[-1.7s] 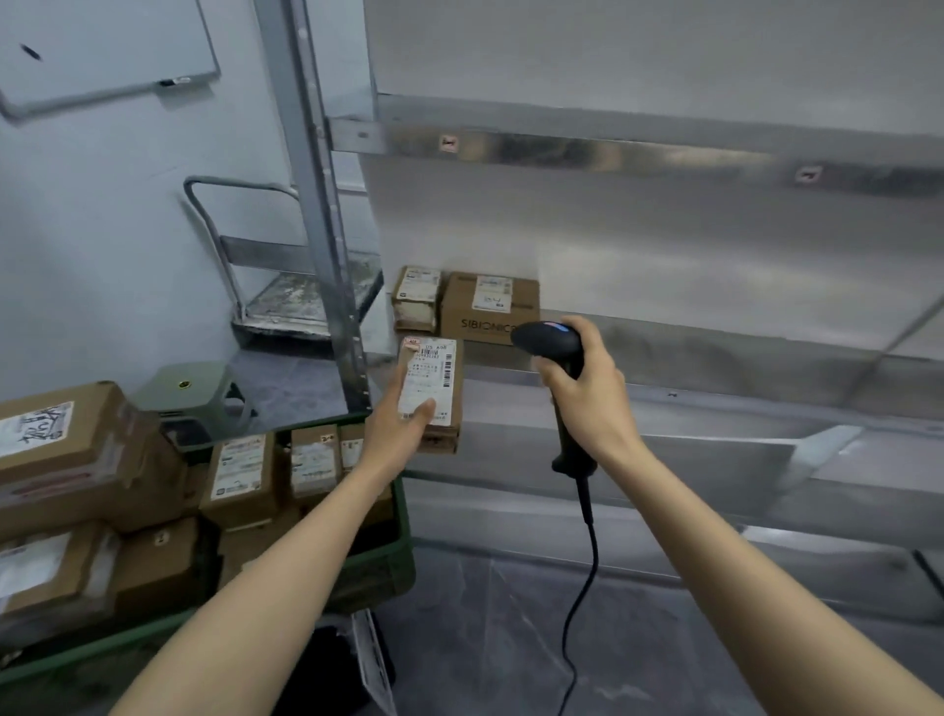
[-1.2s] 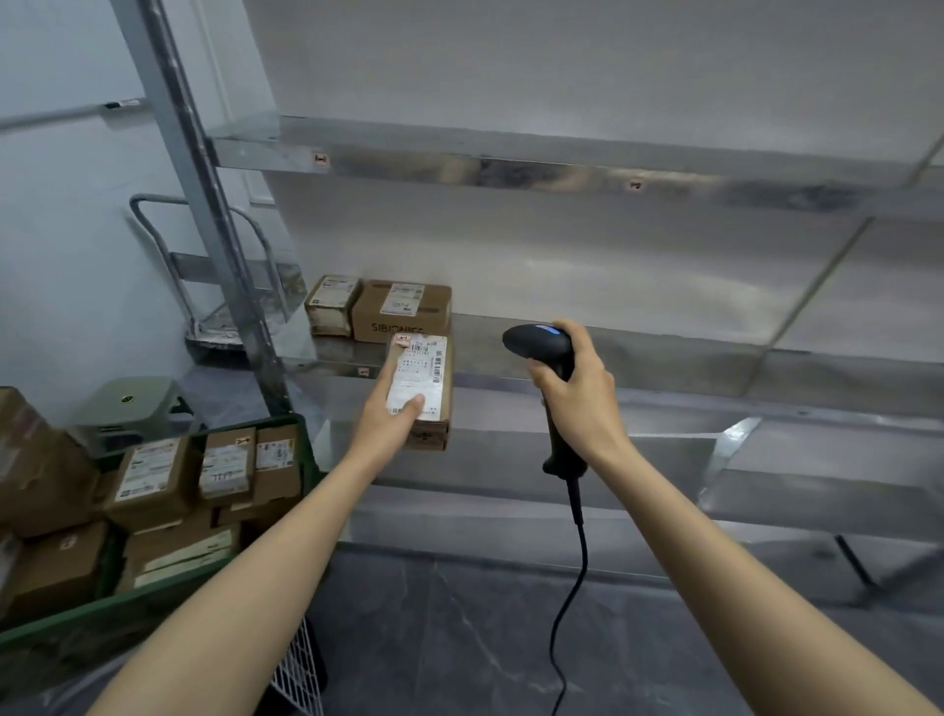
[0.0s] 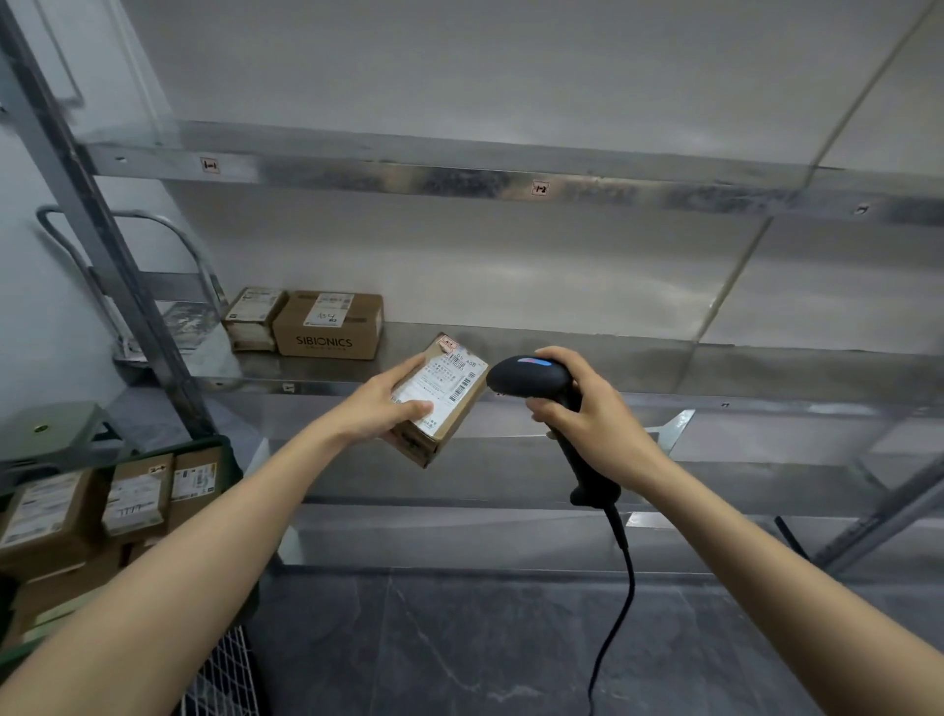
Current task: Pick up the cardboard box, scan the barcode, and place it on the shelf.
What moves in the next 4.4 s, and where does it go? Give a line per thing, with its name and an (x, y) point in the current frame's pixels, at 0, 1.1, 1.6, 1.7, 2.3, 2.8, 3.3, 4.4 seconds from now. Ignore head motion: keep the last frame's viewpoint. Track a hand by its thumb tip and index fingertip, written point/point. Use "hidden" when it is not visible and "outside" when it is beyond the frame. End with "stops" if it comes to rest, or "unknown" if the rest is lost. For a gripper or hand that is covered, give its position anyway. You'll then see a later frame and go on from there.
black corded barcode scanner: (561, 410) (549, 435) (550, 431) (555, 427) (596, 411) (571, 382) (498, 322) (489, 300)
small narrow cardboard box with white label: (438, 397) (432, 415) (429, 419) (430, 418) (441, 407) (430, 402) (407, 360) (410, 342)
left hand: (430, 407)/(425, 352) (421, 427)/(422, 372) (419, 431)/(420, 374) (419, 431)/(419, 374) (442, 416)/(421, 369) (433, 402)/(408, 367) (406, 353)/(397, 328) (410, 326)/(402, 306)
right hand: (531, 401)/(528, 359) (513, 431)/(503, 395) (515, 427)/(506, 387) (518, 422)/(511, 382) (567, 398)/(574, 358) (550, 376)/(551, 338) (484, 317)/(486, 286) (474, 297)/(477, 269)

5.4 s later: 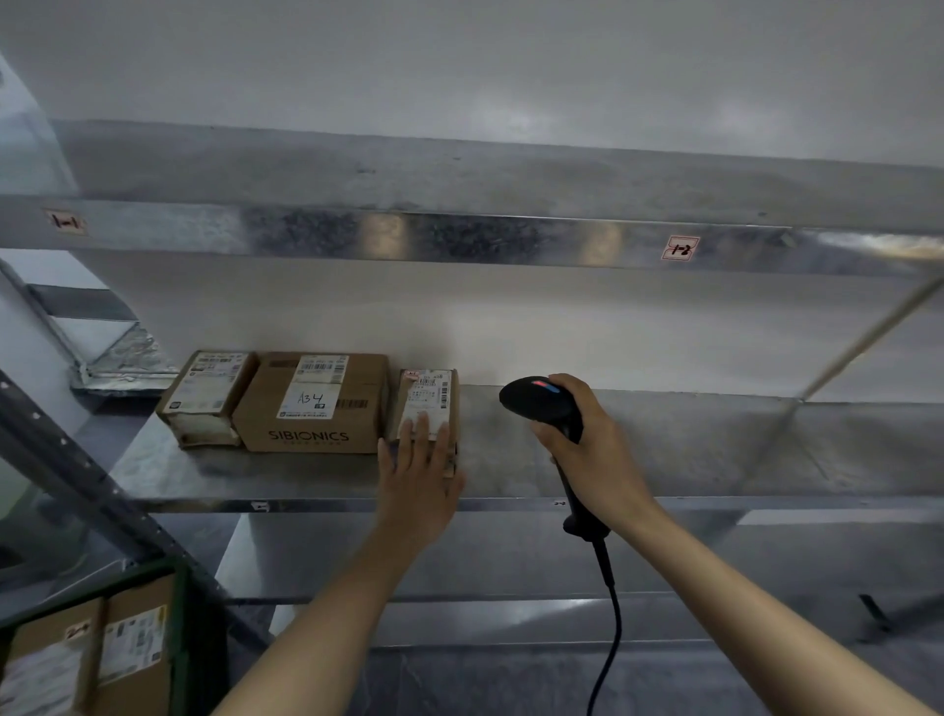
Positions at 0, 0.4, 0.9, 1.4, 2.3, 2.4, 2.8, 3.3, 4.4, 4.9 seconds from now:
black corded barcode scanner: (562, 431) (561, 433) (547, 473) (452, 660) outside outside outside outside outside outside
left hand: (464, 467)/(440, 416) (458, 447)/(435, 401) (416, 476)/(388, 422) (262, 638)/(220, 568) outside outside outside outside outside outside
right hand: (535, 423)/(540, 382) (536, 423)/(541, 385) (521, 460)/(525, 413) (404, 650)/(406, 575) outside outside outside outside outside outside

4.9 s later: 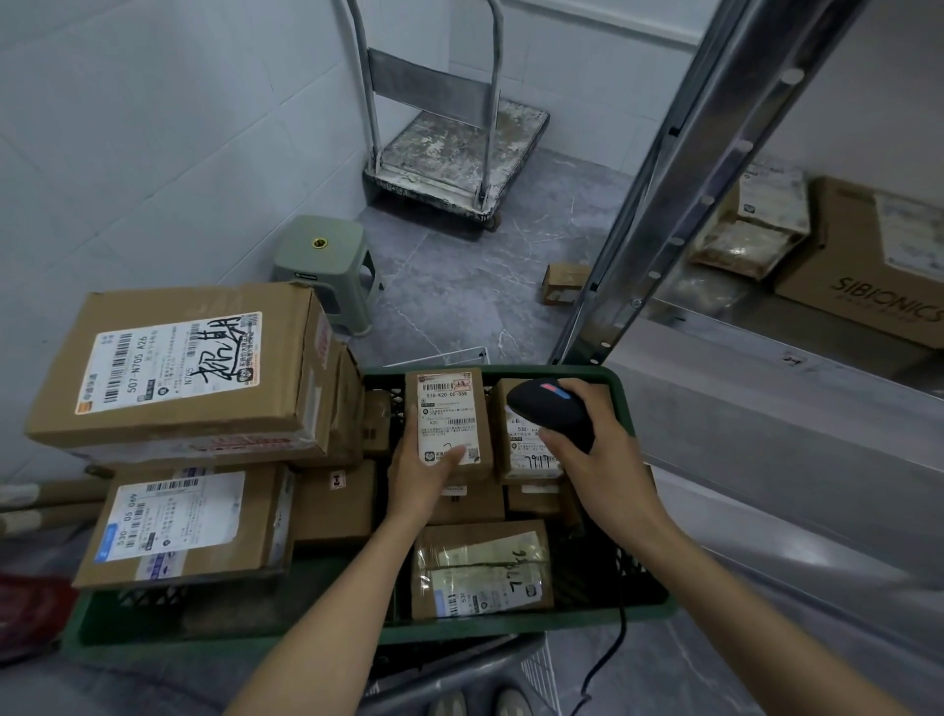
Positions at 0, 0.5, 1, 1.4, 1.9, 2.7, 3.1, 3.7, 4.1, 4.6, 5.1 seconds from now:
black corded barcode scanner: (568, 431) (593, 428) (871, 518) outside hidden hidden hidden hidden hidden hidden hidden
cardboard box with large white label and red mark: (448, 425) (450, 422) (541, 428) (753, 513) outside outside outside outside outside outside outside
left hand: (462, 448)/(422, 402) (462, 453)/(421, 399) (565, 474)/(499, 390) (825, 606)/(726, 480) outside outside outside outside outside outside outside
right hand: (543, 431)/(555, 381) (561, 426)/(577, 370) (807, 499)/(857, 412) outside unknown

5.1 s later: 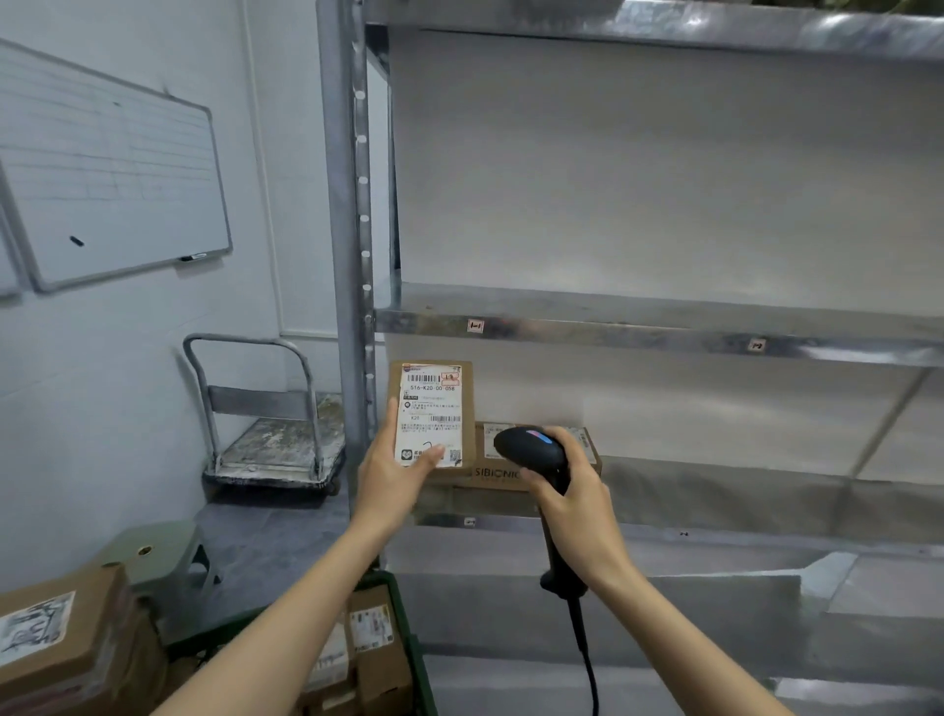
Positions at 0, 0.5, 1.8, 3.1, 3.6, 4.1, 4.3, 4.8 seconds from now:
black corded barcode scanner: (549, 481) (554, 399) (513, 382) (527, 381) (536, 380) (535, 380) (539, 384) (525, 405)
cardboard box with large white label and red mark: (431, 418) (429, 320) (433, 285) (436, 275) stops
left hand: (442, 444)/(399, 390) (444, 330)/(400, 287) (440, 284)/(412, 245) (459, 313)/(432, 268) (467, 304)/(441, 268) (460, 303)/(433, 268) (456, 312)/(426, 277) (417, 403)/(377, 368)
right hand: (525, 470)/(533, 430) (535, 391)/(542, 354) (498, 373)/(506, 341) (514, 376)/(521, 344) (521, 376)/(529, 345) (521, 373)/(529, 341) (523, 376)/(532, 344) (508, 396)/(515, 362)

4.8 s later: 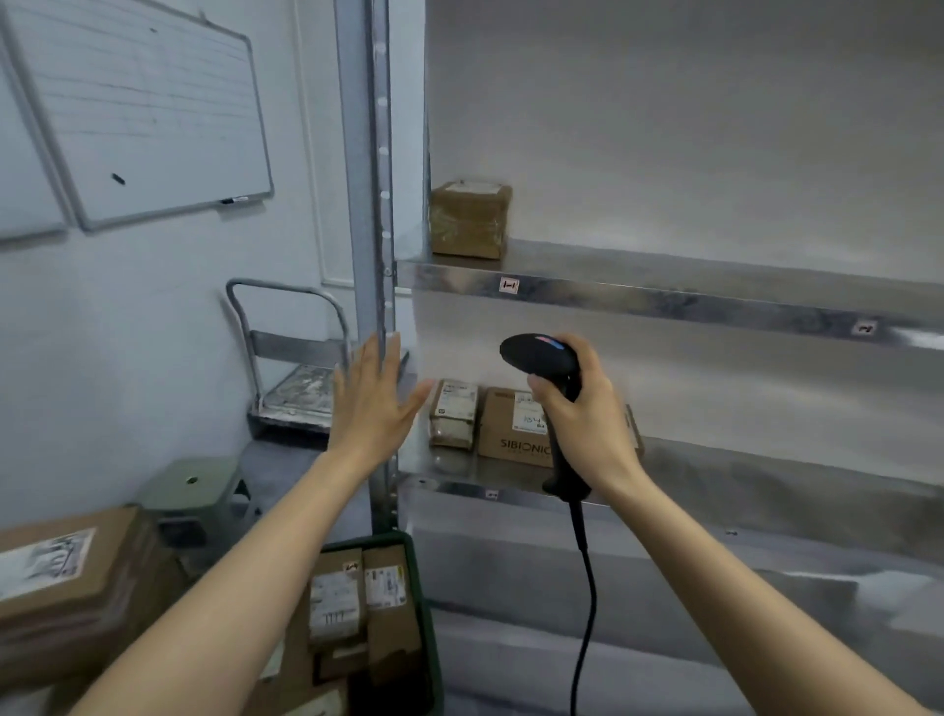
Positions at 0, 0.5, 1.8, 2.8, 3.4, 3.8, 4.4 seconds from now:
black corded barcode scanner: (556, 390) (441, 460) (404, 538) (405, 546) (420, 529) (523, 572) (731, 633)
small cardboard box with 2-4 sticker: (336, 596) (336, 596) (335, 595) (335, 587) (337, 554) (415, 546) (557, 545)
left hand: (430, 375)/(390, 331) (274, 568)/(227, 537) (347, 608)/(312, 584) (343, 598)/(310, 578) (346, 573)/(310, 538) (438, 569)/(393, 528) (577, 581)/(512, 522)
right hand: (536, 376)/(548, 336) (421, 451)/(427, 406) (387, 533)/(394, 503) (392, 542)/(399, 512) (405, 523)/(414, 486) (500, 559)/(509, 508) (698, 615)/(706, 548)

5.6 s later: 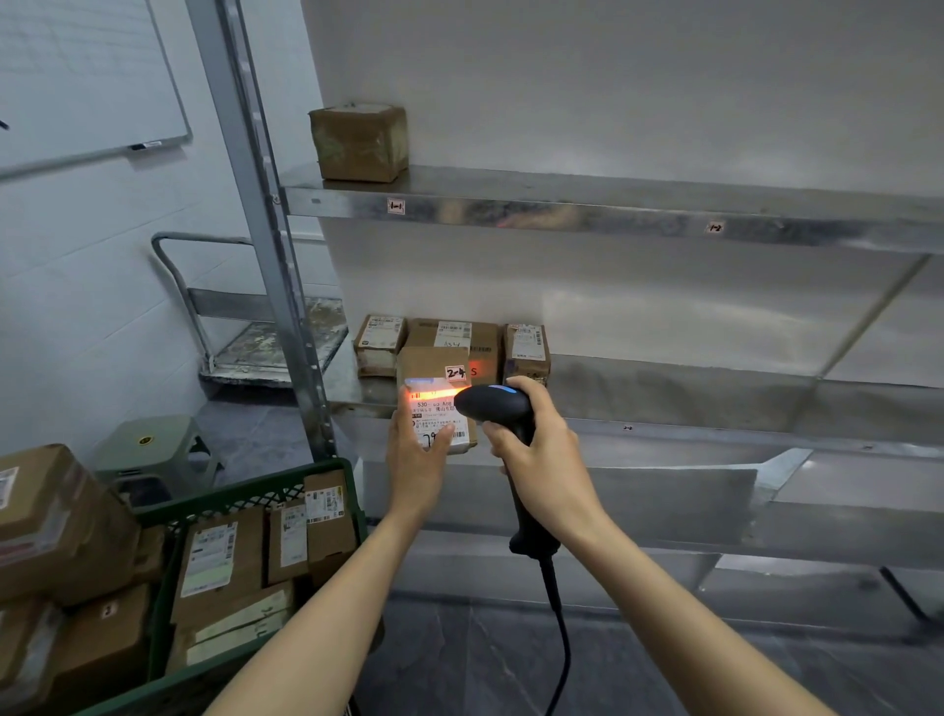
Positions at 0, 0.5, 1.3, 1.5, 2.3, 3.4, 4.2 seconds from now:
black corded barcode scanner: (516, 441) (511, 423) (587, 369) (565, 343) (514, 287) (519, 278) (527, 273)
small cardboard box with 2-4 sticker: (437, 402) (429, 388) (441, 267) (436, 225) (422, 165) (429, 147) (431, 141)
left hand: (450, 423)/(402, 381) (440, 414)/(393, 370) (446, 292)/(394, 240) (439, 242)/(387, 190) (424, 161)/(402, 131) (455, 177)/(399, 122) (463, 182)/(440, 140)
right hand: (488, 424)/(497, 378) (486, 403)/(497, 356) (558, 351)/(574, 306) (541, 328)/(552, 285) (500, 277)/(505, 238) (502, 268)/(509, 231) (512, 265)/(520, 231)

